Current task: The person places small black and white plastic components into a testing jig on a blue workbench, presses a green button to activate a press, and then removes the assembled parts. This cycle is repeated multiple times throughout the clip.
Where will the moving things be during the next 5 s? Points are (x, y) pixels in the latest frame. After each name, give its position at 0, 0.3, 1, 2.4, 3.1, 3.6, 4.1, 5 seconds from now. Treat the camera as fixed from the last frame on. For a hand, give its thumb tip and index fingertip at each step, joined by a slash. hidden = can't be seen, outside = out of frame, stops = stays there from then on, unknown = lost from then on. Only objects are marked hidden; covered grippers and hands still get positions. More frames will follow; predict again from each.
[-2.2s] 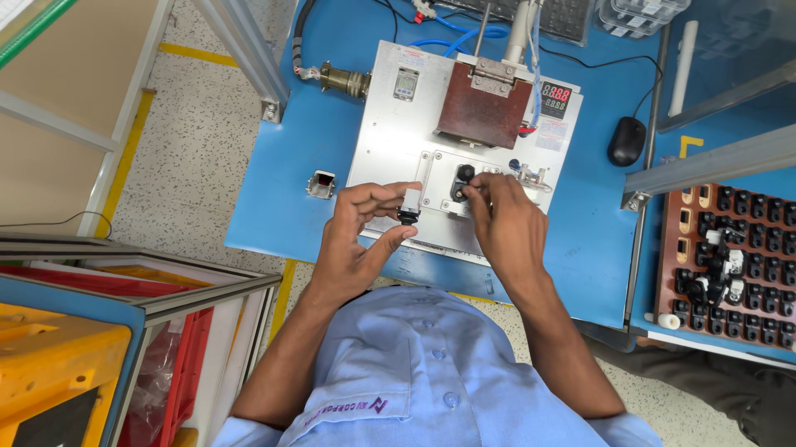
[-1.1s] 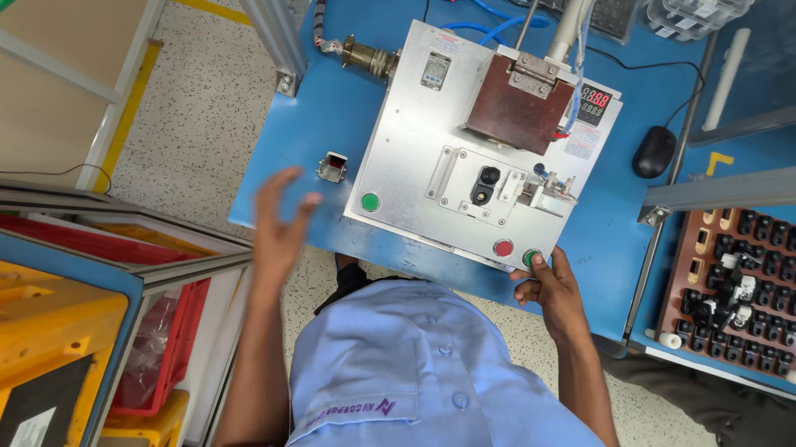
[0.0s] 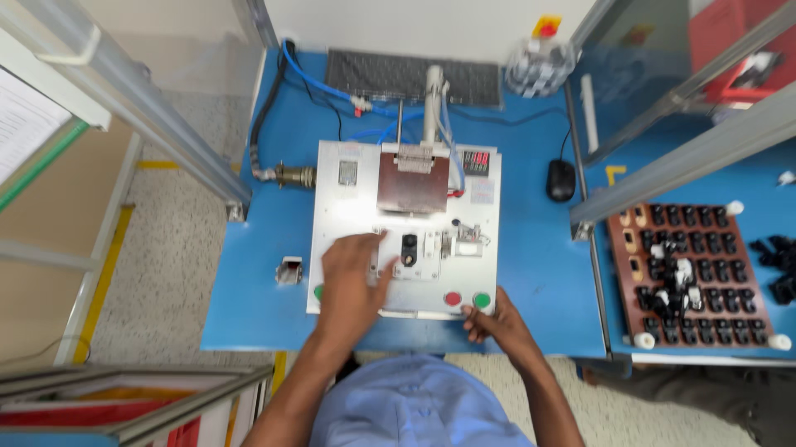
black and white plastic switch: (409, 250) (409, 250) (409, 250) (409, 250) (409, 250) (409, 250) (409, 250) (340, 270)
black and white plastic switch: hidden hidden hidden (508, 290) (513, 292) (517, 294) (470, 270) (402, 256)
left hand: (387, 264)/(376, 237) (398, 244)/(399, 241) (401, 224)/(395, 220) (365, 260)/(365, 247) (322, 292)/(310, 266) (340, 278)/(319, 247) (417, 261)/(409, 232) (333, 290)/(322, 275)
right hand: (467, 307)/(472, 294) (489, 302)/(488, 284) (550, 294)/(547, 286) (505, 283)/(503, 273) (483, 294)/(487, 280) (512, 292)/(515, 276) (479, 274)/(478, 252) (409, 251)/(431, 246)

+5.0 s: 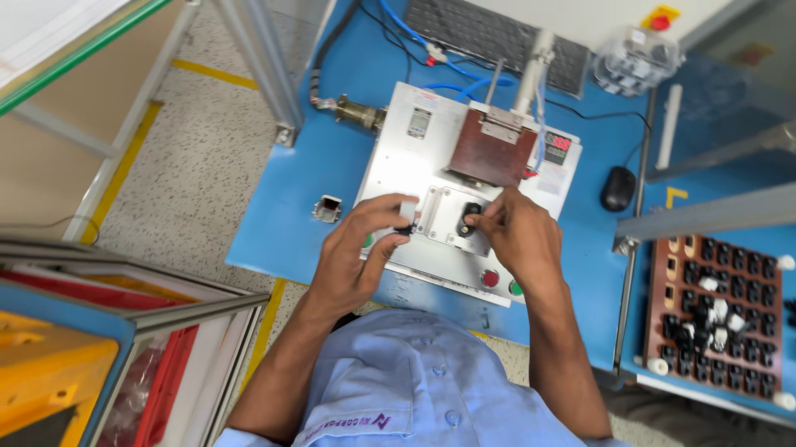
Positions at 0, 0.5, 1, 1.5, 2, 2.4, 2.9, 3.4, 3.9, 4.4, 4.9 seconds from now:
black and white plastic switch: (405, 217) (202, 231) hidden hidden hidden hidden hidden hidden hidden hidden hidden
left hand: (399, 235)/(395, 217) (172, 272)/(144, 248) outside (365, 230)/(358, 201) (347, 245)/(340, 205) (361, 235)/(350, 194) (460, 205)/(462, 204) (460, 205)/(457, 181) (456, 190)/(458, 186) (458, 213)/(455, 201) (361, 240)/(344, 212)
right hand: (469, 217)/(493, 218) (485, 212)/(500, 204) (500, 225)/(517, 211) (518, 287)/(520, 282) (510, 280)/(505, 277) (507, 279)/(508, 272) (490, 287)/(503, 273) (488, 292)/(500, 277) (488, 290)/(500, 275) (504, 284)/(507, 274) (526, 279)/(516, 267)

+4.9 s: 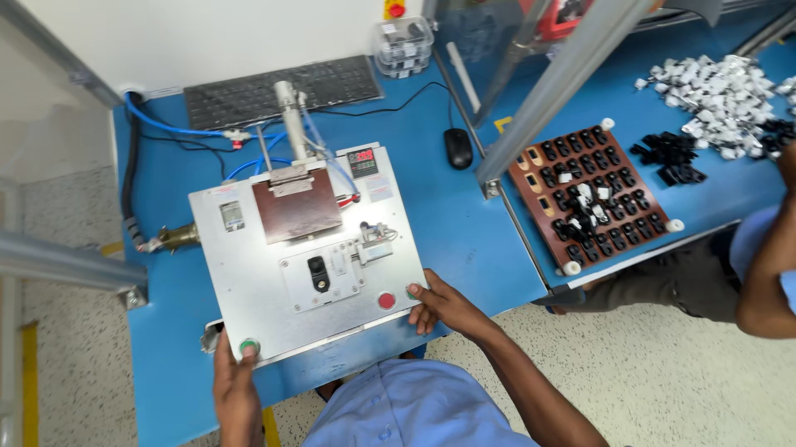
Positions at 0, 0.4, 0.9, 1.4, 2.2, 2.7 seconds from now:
black and white plastic switch: (318, 273) (318, 273) (318, 273) (318, 273) (236, 328) (240, 342)
black and white plastic switch: hidden hidden hidden (390, 241) (320, 275) (319, 274)
left hand: (255, 348)/(231, 330) (254, 350)/(236, 326) (238, 335)/(218, 317) (322, 281)/(295, 258) (236, 342)/(223, 329) (248, 359)/(215, 352)
right hand: (412, 286)/(408, 277) (418, 289)/(411, 280) (545, 165)/(554, 167) (399, 236)/(387, 219) (317, 276)/(339, 263) (317, 275)/(337, 260)

